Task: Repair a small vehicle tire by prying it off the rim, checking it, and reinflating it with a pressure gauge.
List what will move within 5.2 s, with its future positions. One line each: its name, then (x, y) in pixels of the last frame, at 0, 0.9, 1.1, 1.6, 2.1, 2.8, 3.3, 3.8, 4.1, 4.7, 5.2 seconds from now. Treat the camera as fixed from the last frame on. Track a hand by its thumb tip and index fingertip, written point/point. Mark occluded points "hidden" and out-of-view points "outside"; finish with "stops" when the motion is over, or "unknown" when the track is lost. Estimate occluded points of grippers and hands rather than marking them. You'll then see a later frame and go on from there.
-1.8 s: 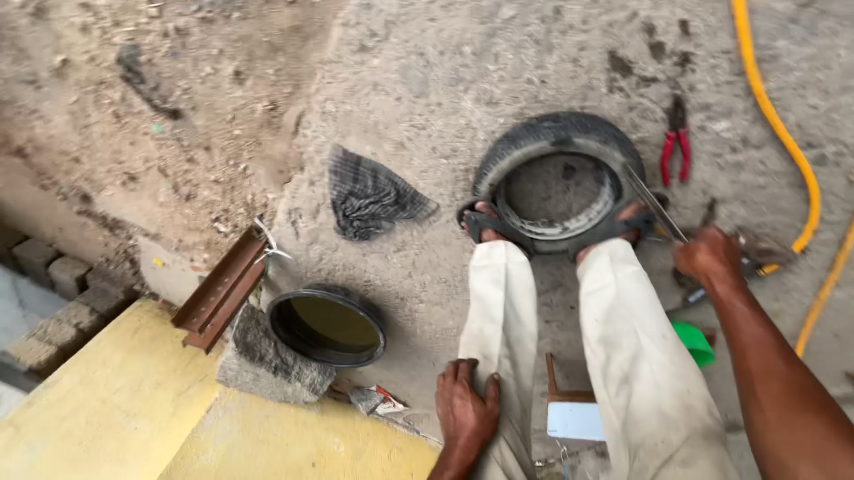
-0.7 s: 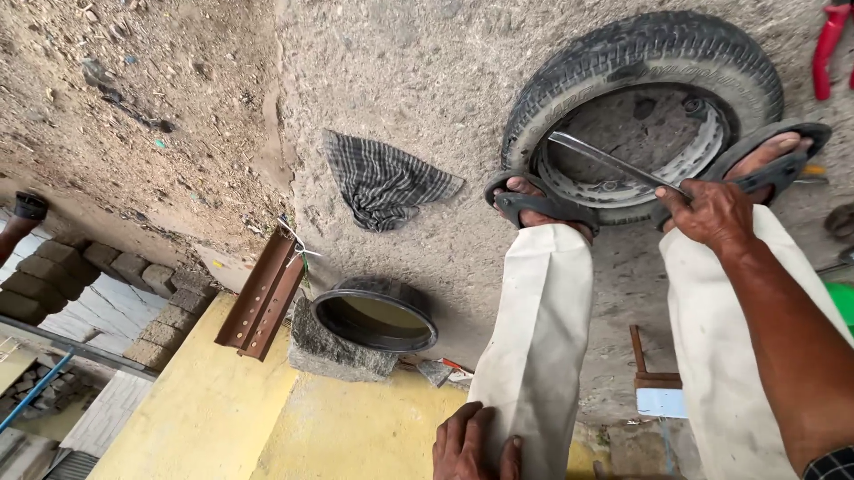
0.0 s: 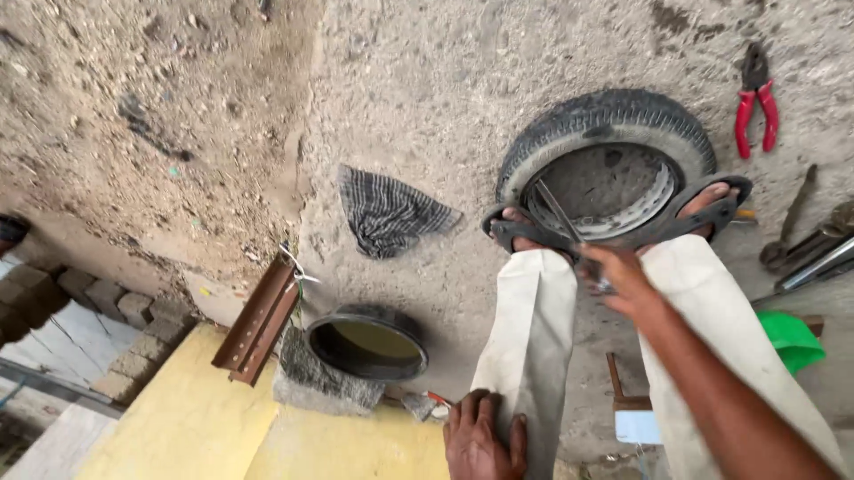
metal tire lever: (571, 232) (569, 175) (644, 157) (665, 168) (648, 178) (593, 198) (596, 206) (592, 226) (590, 230) (579, 51) (619, 222)
left hand: (519, 422)/(497, 392) (516, 424)/(497, 400) (526, 424)/(504, 400) (546, 433)/(519, 411) (552, 427)/(525, 398) (527, 411)/(503, 377) (502, 422)/(477, 384) (520, 412)/(494, 375) (529, 406)/(500, 377) (516, 421)/(493, 392) (532, 413)/(504, 381)
right hand: (580, 249)/(570, 252) (572, 153)/(564, 153) (632, 233)/(634, 215) (675, 227)/(675, 188) (648, 240)/(656, 201) (616, 236)/(620, 245) (617, 240)/(628, 258) (611, 251)/(603, 261) (603, 254)/(586, 256) (610, 45)/(589, 28) (592, 290)/(589, 277)

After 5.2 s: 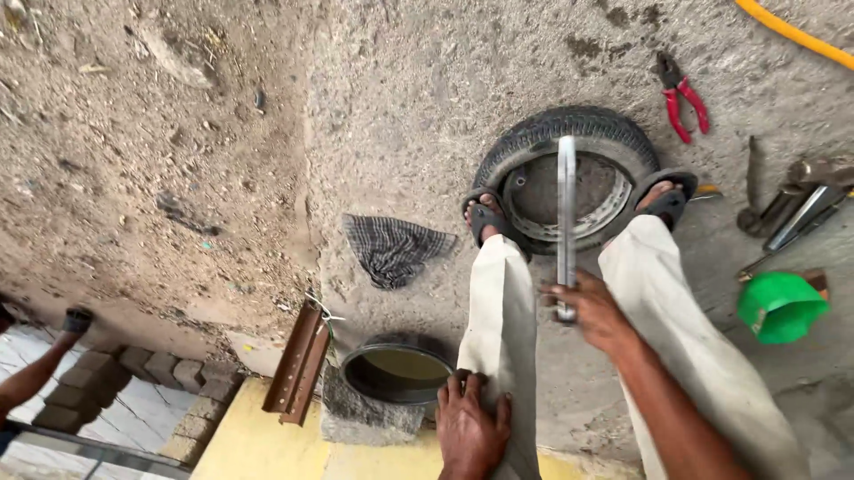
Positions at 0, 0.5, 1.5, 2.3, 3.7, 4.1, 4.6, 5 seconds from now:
metal tire lever: (566, 227) (596, 271) (605, 236) (648, 231) (662, 191) (623, 199) (623, 206) (627, 223)
left hand: (504, 398)/(481, 375) (504, 411)/(481, 386) (474, 432)/(450, 413) (511, 417)/(485, 389) (508, 406)/(483, 381) (519, 416)/(495, 390) (526, 408)/(502, 385) (526, 417)/(501, 394)
right hand: (553, 288)/(551, 278) (588, 294)/(583, 304) (596, 247)/(574, 264) (663, 262)/(659, 240) (707, 204)/(698, 186) (645, 217)/(649, 216) (642, 233)/(645, 221) (646, 249)/(652, 252)

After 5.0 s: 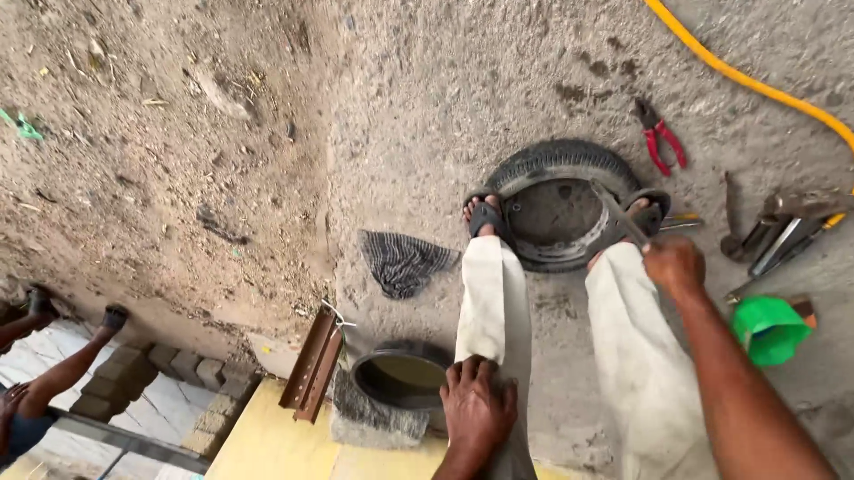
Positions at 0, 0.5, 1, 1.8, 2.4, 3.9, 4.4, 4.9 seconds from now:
metal tire lever: (627, 223) (559, 246) (553, 249) (554, 270) (526, 238) (544, 249) (552, 257) (541, 261)
left hand: (512, 386)/(492, 367) (473, 391)/(456, 363) (405, 398)/(401, 395) (459, 387)/(442, 367) (479, 371)/(462, 348) (421, 399)/(404, 384) unknown
right hand: (644, 248)/(652, 251) (575, 282)/(577, 292) (570, 271)/(575, 287) (576, 286)/(561, 295) (518, 245)/(517, 248) (551, 275)/(549, 299) (565, 281)/(569, 302) (541, 285)/(544, 308)

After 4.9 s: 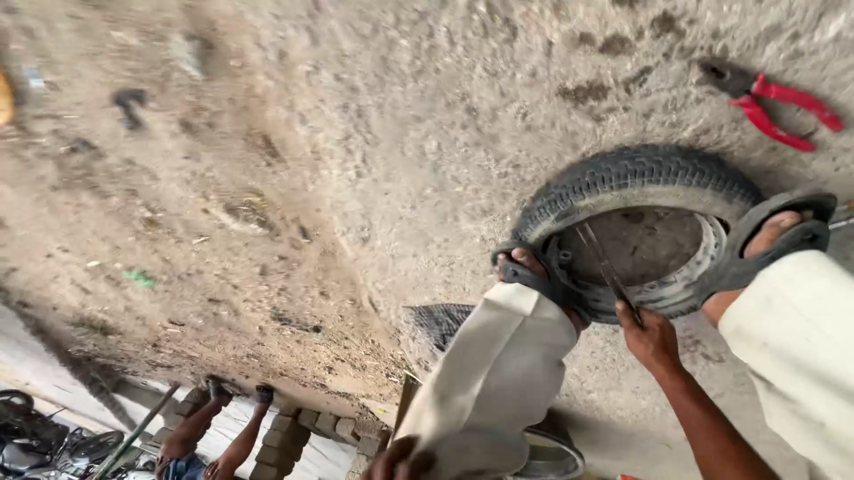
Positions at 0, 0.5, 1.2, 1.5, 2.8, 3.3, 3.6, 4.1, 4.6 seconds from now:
metal tire lever: (610, 273) (615, 288) (578, 287) (550, 137) outside outside outside hidden hidden
left hand: (450, 474)/(420, 448) outside/(479, 450) outside/(479, 456) outside outside outside outside outside outside
right hand: (617, 305)/(632, 333) (634, 309)/(605, 318) (585, 299)/(569, 310) (587, 117)/(561, 106) outside outside outside unknown

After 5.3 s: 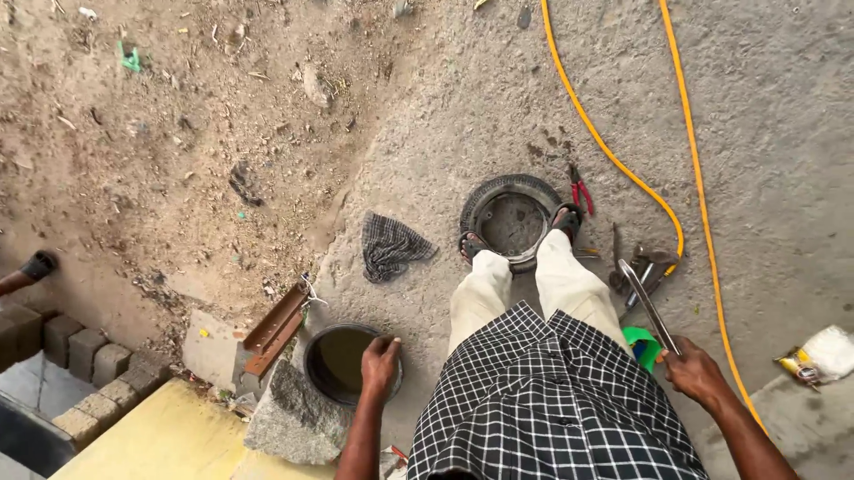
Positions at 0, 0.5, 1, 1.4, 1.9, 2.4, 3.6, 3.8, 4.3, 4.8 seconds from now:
metal tire lever: (651, 312) (653, 303) (633, 358) (599, 167) (526, 242) (517, 239) (525, 242) stops
left hand: (398, 341)/(393, 338) (492, 361)/(474, 352) (498, 401)/(497, 409) (575, 223)/(573, 220) (510, 269)/(509, 272) (497, 255)/(495, 260) (516, 249)/(521, 258) (524, 248)/(529, 253) (525, 261)/(529, 275) (512, 256)/(507, 272)
right hand: (665, 353)/(664, 344) (669, 348)/(675, 349) (669, 402)/(662, 393) (576, 196)/(575, 193) (531, 233)/(527, 235) (524, 232)/(523, 233) (518, 244)/(535, 227) (521, 237)/(539, 231) (524, 246)/(537, 229) (522, 243)/(537, 242)

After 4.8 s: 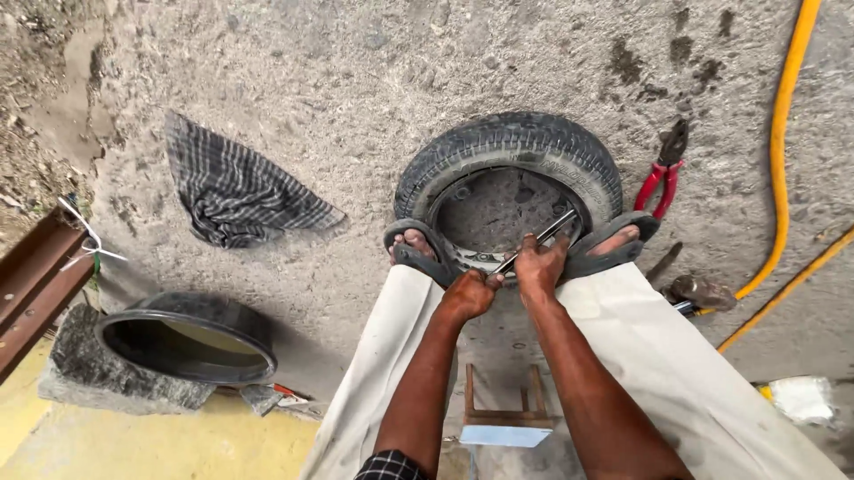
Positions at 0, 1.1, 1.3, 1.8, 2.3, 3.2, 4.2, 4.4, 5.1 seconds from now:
metal tire lever: (530, 247) (588, 283) (605, 272) (625, 239) (636, 216) (674, 204) (702, 148) (684, 123) (850, 345)
left hand: (500, 272)/(482, 292) (601, 288)/(620, 313) (619, 280)/(638, 308) (649, 250)/(663, 254) (668, 198)/(689, 210) outside outside/(348, 467) outside/(354, 462) outside
right hand: (526, 235)/(555, 230) (571, 274)/(566, 236) (583, 267)/(577, 254) (608, 250)/(581, 236) (713, 226)/(709, 195) (740, 224)/(752, 223) (789, 56)/(777, 69) (748, 36)/(748, 29) outside

